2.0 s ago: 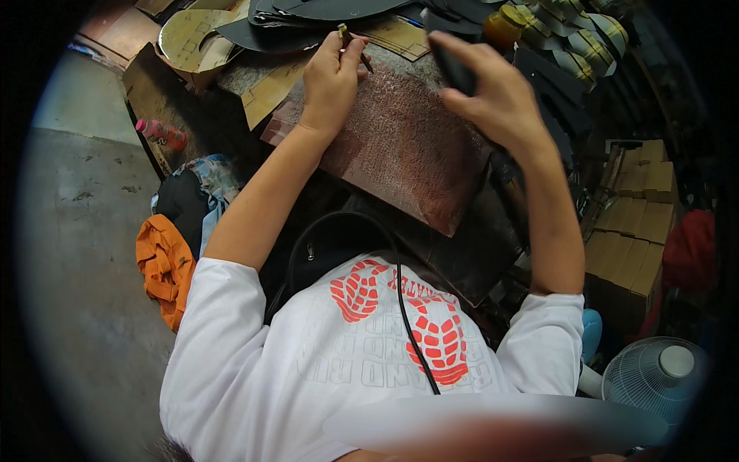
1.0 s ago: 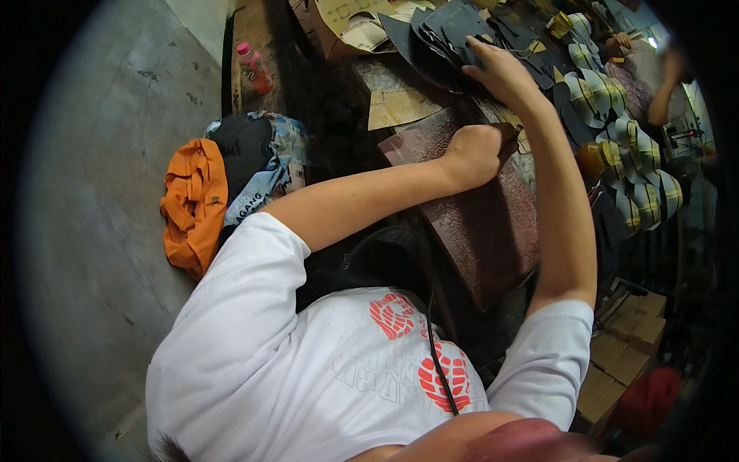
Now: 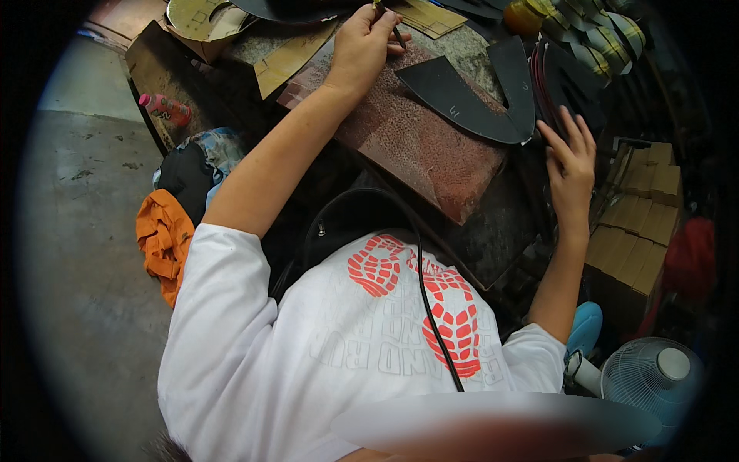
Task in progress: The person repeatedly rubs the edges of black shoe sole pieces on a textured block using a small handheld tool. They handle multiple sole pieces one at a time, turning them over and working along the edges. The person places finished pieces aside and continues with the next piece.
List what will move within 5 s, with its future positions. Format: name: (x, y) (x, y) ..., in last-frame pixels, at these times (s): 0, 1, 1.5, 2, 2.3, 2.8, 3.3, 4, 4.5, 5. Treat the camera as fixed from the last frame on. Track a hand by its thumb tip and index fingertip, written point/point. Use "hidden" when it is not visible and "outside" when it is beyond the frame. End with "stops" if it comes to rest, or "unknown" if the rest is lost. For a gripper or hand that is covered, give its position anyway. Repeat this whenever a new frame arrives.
small metal punch tool: (389, 23) (452, 51) (448, 53) (439, 49) (444, 50) (457, 49) (446, 52) (444, 49) (471, 55) (444, 51)
dark-handled cobbler's hammer: hidden (508, 124) (507, 123) (505, 123) (507, 120) (527, 115) (505, 124) (638, 199) (526, 108) (509, 130)
black U-shaped leather shoe piece: (468, 106) (461, 115) (460, 117) (456, 116) (458, 116) (465, 114) (458, 115) (467, 114) (473, 114) (459, 115)
left hand: (386, 13)/(392, 18) (452, 61)/(445, 52) (452, 55)/(450, 53) (445, 53)/(444, 49) (451, 58)/(448, 49) (454, 60)/(456, 53) (455, 62)/(449, 49) (451, 53)/(447, 49) (460, 63)/(462, 58) (452, 56)/(448, 52)
right hand: (553, 149)/(543, 124) (512, 160)/(527, 128) (507, 157)/(523, 127) (504, 158)/(519, 127) (517, 153)/(530, 123) (524, 145)/(542, 114) (510, 159)/(526, 129) (628, 212)/(633, 180) (523, 141)/(542, 112) (513, 169)/(528, 140)

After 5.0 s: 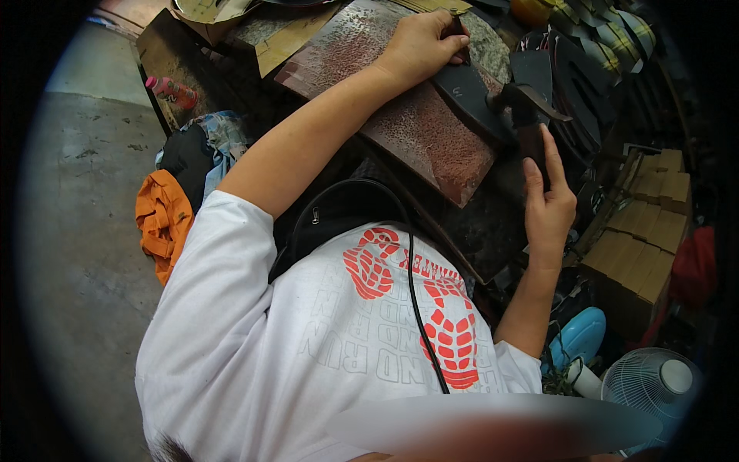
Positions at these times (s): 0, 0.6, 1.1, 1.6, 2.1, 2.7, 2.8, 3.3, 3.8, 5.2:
small metal punch tool: (460, 35) (467, 36) (471, 39) (459, 35) (479, 43) (466, 41) (470, 42) (492, 47) (468, 42) (509, 72)
dark-handled cobbler's hammer: (527, 121) (537, 115) (619, 151) (528, 126) (666, 200) (533, 133) (534, 133) (548, 121) (566, 128) (561, 122)
black U-shaped leather shoe piece: (473, 104) (477, 104) (483, 105) (475, 104) (485, 108) (478, 106) (479, 106) (489, 109) (486, 104) (498, 114)
left hand: (467, 40)/(463, 36) (469, 41)/(469, 36) (471, 45)/(466, 39) (468, 36)/(465, 37) (476, 52)/(474, 45) (468, 45)/(462, 48) (471, 48)/(465, 49) (479, 64)/(488, 56) (471, 50)/(470, 48) (488, 83)/(501, 70)
right hand: (529, 164)/(547, 133) (530, 154)/(553, 119) (602, 184)/(620, 148) (531, 164)/(551, 132) (633, 217)/(633, 176) (526, 176)/(548, 146) (531, 175)/(552, 144) (537, 167)/(554, 140) (563, 186)/(585, 151) (561, 171)/(584, 151)

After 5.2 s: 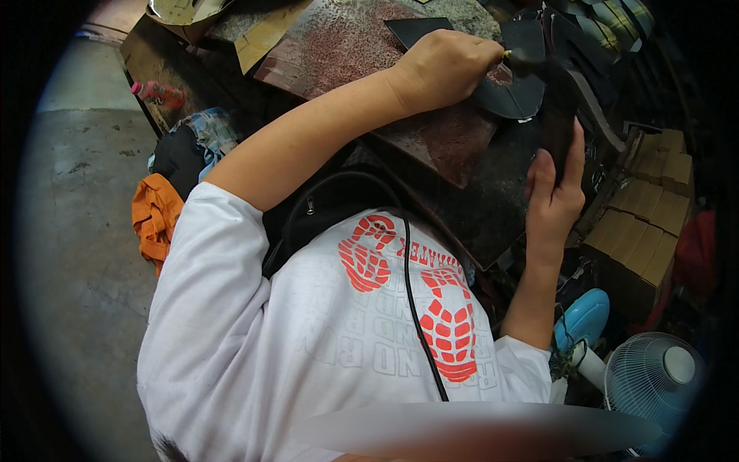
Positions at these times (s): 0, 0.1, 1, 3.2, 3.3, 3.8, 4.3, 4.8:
small metal punch tool: (505, 54) (495, 37) outside (467, 20) (470, 23) (454, 20) (493, 30) (459, 23)
dark-handled cobbler's hammer: (560, 106) (547, 116) (524, 100) (676, 279) (674, 269) (529, 109) (673, 268) (528, 107)
black U-shaped leather shoe piece: (494, 98) (489, 96) (459, 63) (478, 79) (478, 79) (470, 75) (482, 79) (470, 75)
left hand: (483, 66)/(496, 52) (481, 55)/(488, 43) outside (472, 32)/(466, 24) (476, 35)/(471, 25) (456, 19)/(455, 23) (481, 47)/(484, 34) (462, 27)/(458, 29)
right hand: (561, 157)/(584, 136) (532, 161)/(553, 133) (523, 143)/(545, 107) (694, 331)/(682, 239) (697, 316)/(683, 226) (526, 154)/(546, 122) (688, 287)/(658, 192) (526, 151)/(546, 122)

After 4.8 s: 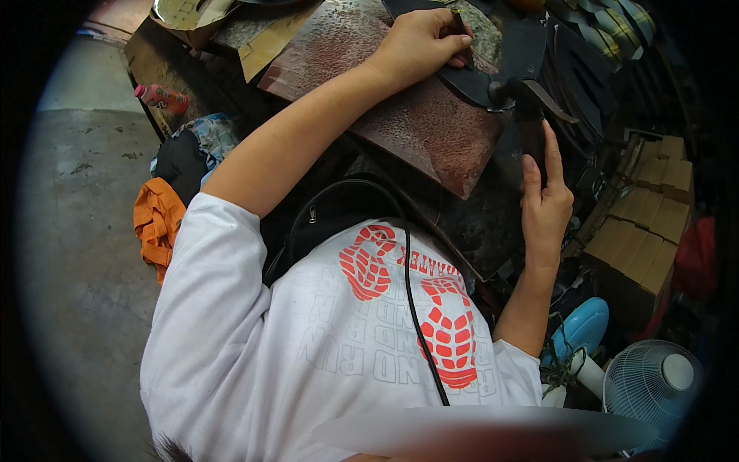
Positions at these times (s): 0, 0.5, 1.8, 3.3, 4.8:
small metal punch tool: (462, 33) (504, 49) (467, 32) (487, 39) (504, 55)
dark-handled cobbler's hammer: (529, 118) (664, 253) (531, 122) (533, 116) (562, 108)
black U-shaped leather shoe piece: (472, 85) (488, 89) (473, 83) (477, 89) (500, 89)
left hand: (465, 38)/(461, 40) (486, 61)/(491, 51) (475, 33)/(476, 32) (489, 53)/(487, 45) (497, 67)/(499, 55)
right hand: (526, 161)/(546, 132) (649, 209)/(658, 159) (530, 167)/(551, 136) (528, 167)/(548, 131) (550, 154)/(576, 115)

